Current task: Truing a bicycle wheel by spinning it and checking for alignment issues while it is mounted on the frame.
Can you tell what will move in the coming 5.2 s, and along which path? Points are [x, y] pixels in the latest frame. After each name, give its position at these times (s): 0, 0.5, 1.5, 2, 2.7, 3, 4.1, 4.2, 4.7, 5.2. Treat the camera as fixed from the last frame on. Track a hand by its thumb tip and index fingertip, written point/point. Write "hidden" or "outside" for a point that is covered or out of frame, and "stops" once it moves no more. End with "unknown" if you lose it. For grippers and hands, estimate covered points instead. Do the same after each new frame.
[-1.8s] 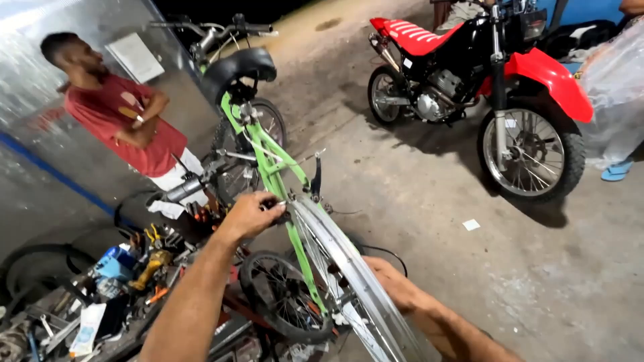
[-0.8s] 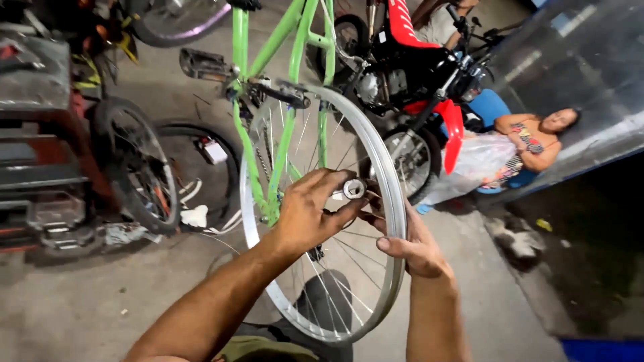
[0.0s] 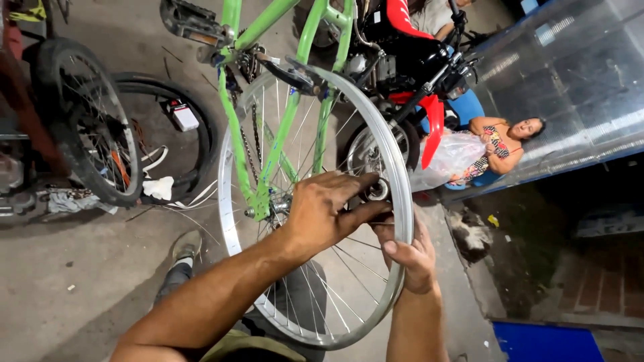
silver spoked bicycle wheel without tire: [314, 206] [325, 207] [348, 218] [381, 227] [352, 221] [359, 232] [325, 228] [327, 228] [331, 228] [340, 225]
small metal spoke wrench: [374, 190] hidden hidden hidden hidden hidden [379, 211] [380, 211] [389, 212] [383, 204]
left hand: [388, 207]/[380, 179] [363, 208]/[371, 205] [388, 205]/[385, 201] [397, 234]/[394, 207] [385, 229]/[384, 227] [380, 223]/[370, 206] [391, 230]/[377, 198] [390, 230]/[381, 204] [400, 231]/[395, 203] [394, 225]/[389, 193]
right hand: [385, 244]/[383, 195] [382, 254]/[392, 193] [407, 230]/[399, 198] [411, 228]/[393, 212] [377, 225]/[386, 224] [438, 244]/[393, 215] [393, 246]/[387, 203] [390, 252]/[395, 196] [389, 243]/[382, 210] [391, 256]/[386, 201]

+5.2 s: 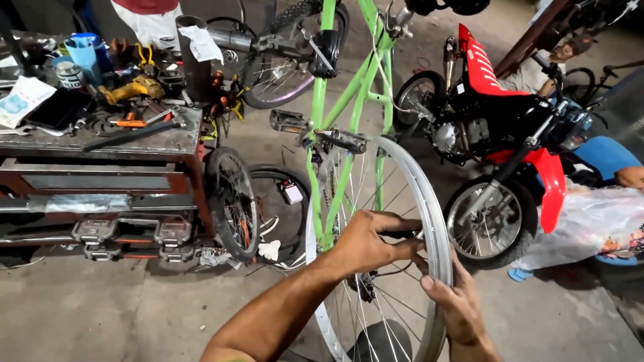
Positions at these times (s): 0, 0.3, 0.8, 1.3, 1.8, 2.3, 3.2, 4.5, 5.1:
silver spoked bicycle wheel without tire: [378, 256] [382, 257] [380, 256] [369, 246] [360, 244] [357, 243] [397, 250] [399, 258] [376, 256]
small metal spoke wrench: [411, 234] [412, 238] [410, 235] [407, 227] [403, 221] [401, 225] hidden hidden [401, 236]
left hand: [419, 251]/[419, 226] [417, 254]/[424, 236] [424, 243]/[425, 222] [422, 240]/[409, 226] [412, 237]/[406, 223] [399, 233]/[404, 229] [417, 229]/[414, 224] [429, 252]/[436, 243] [410, 254]/[394, 226]
right hand: [423, 283]/[426, 238] [425, 285]/[443, 232] [423, 275]/[438, 220] [421, 269]/[439, 215] [426, 271]/[438, 219] [423, 280]/[435, 225] [422, 241]/[412, 226] [438, 295]/[426, 271] [412, 279]/[417, 222]

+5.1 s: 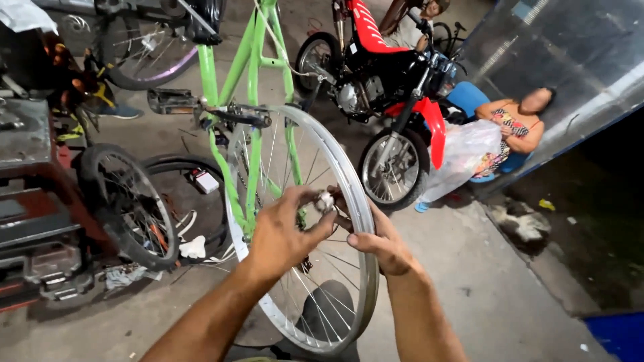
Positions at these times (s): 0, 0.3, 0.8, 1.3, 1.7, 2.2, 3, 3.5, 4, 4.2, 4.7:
silver spoked bicycle wheel without tire: [304, 229] [292, 225] [284, 219] [287, 219] [291, 221] [299, 214] [295, 220] [306, 226] [318, 211] [337, 197] [333, 198]
small metal spoke wrench: [324, 203] [321, 190] [316, 183] [324, 188] [323, 187] [335, 195] [331, 197] hidden hidden hidden hidden
left hand: [336, 218]/[316, 194] [330, 206]/[315, 189] [325, 197]/[312, 177] [328, 202]/[325, 185] [336, 200]/[329, 179] [337, 204]/[330, 191] [334, 200]/[333, 184] [337, 186]/[348, 185] [320, 183]/[333, 203] [318, 195]/[312, 213] [344, 196]/[340, 193]
right hand: [342, 241]/[337, 185] [347, 239]/[340, 204] [331, 226]/[328, 187] [333, 229]/[330, 189] [331, 231]/[328, 181] [345, 234]/[350, 185] [339, 232]/[346, 161] [369, 209]/[356, 183] [348, 207]/[327, 189] [356, 207]/[337, 190] [357, 189]/[350, 194]

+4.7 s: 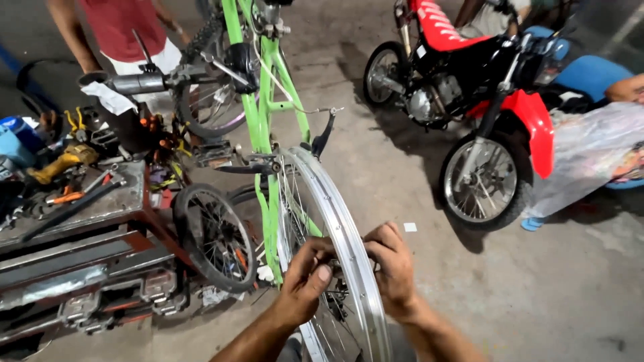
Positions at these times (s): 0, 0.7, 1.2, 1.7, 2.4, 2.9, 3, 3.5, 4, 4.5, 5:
silver spoked bicycle wheel without tire: [332, 263] [299, 297] [269, 297] [275, 299] [289, 297] [302, 302] [314, 296] [331, 275] [332, 268] [317, 296] [329, 305]
small metal spoke wrench: hidden [309, 294] [320, 273] [322, 269] [327, 270] hidden hidden hidden hidden [326, 300] [280, 237]
left hand: [328, 271]/[336, 260] [317, 348]/[316, 325] [318, 274]/[321, 255] [324, 276]/[327, 264] [336, 289]/[343, 267] [341, 262]/[343, 260] [339, 265]/[340, 263] [315, 269]/[328, 277] [321, 274]/[336, 278] [332, 325]/[331, 297] [292, 253]/[282, 236]
right hand: [358, 253]/[357, 256] [359, 263]/[349, 235] [309, 321]/[324, 291] [312, 318]/[329, 273] [306, 331]/[333, 241] [316, 324]/[334, 273] [362, 300]/[346, 283] [355, 282]/[327, 258] [350, 272]/[354, 266] [363, 281]/[366, 293] [375, 306]/[340, 301]

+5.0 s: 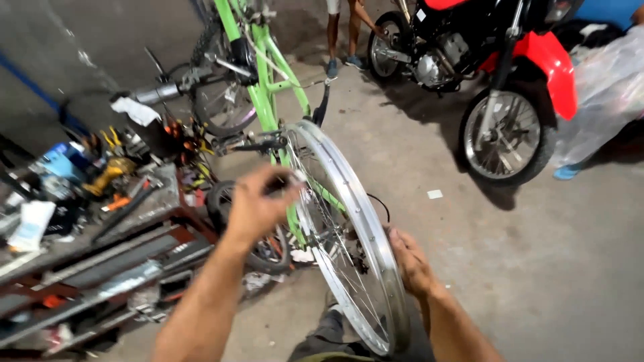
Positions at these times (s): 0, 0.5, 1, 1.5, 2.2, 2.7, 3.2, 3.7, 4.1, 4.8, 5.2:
silver spoked bicycle wheel without tire: [347, 236] [354, 242] [332, 237] [327, 238] [336, 242] [337, 241] [338, 241] [342, 235] [353, 234] [359, 240] [350, 237]
small metal spoke wrench: [295, 179] [279, 133] [280, 125] [280, 127] [282, 125] [281, 126] [281, 126] [285, 126] [285, 126] [284, 149] [308, 201]
left hand: [307, 191]/[297, 179] [283, 132]/[281, 128] [283, 129]/[281, 122] [282, 129]/[279, 123] [285, 128]/[282, 123] [284, 129]/[281, 123] [285, 129]/[280, 122] [287, 128]/[282, 124] [289, 132]/[281, 129] [297, 157]/[283, 147] [326, 216]/[309, 190]
right hand: [387, 230]/[357, 234] [403, 276]/[368, 271] [380, 303]/[376, 308] [373, 343]/[371, 318] [370, 352]/[375, 318] [371, 350]/[377, 319] [372, 347]/[382, 319] [396, 346]/[385, 326] [352, 197]/[344, 179] [360, 199]/[334, 168] [357, 195]/[340, 177]

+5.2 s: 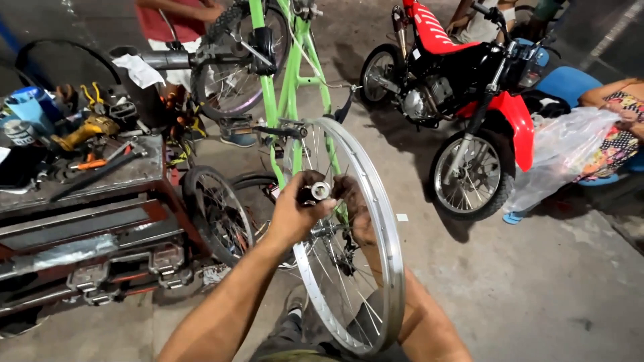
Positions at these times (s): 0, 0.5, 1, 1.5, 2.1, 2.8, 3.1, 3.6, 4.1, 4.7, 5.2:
silver spoked bicycle wheel without tire: [344, 235] [338, 226] [333, 229] [327, 229] [352, 214] [364, 219] [374, 214] [363, 225] [344, 221] [325, 216] [324, 217]
small metal spoke wrench: [318, 191] [347, 197] [348, 199] [355, 203] [356, 211] [326, 218] [336, 221] [356, 228] [350, 211] [344, 192] [343, 192]
left hand: [334, 207]/[319, 181] [358, 209]/[347, 184] [357, 210]/[345, 189] [357, 216]/[363, 194] [374, 213]/[359, 212] [340, 225]/[335, 216] [357, 236]/[361, 230] [372, 229]/[360, 216] [362, 234]/[363, 219] [349, 202]/[346, 187] [346, 200]/[346, 190]
right hand: [359, 195]/[343, 177] [395, 224]/[383, 185] [386, 230]/[384, 211] [366, 239]/[375, 196] [375, 242]/[401, 205] [368, 262]/[381, 217] [384, 266]/[384, 212] [372, 256]/[393, 212] [362, 259]/[377, 201] [353, 224]/[360, 188] [361, 230]/[364, 196]

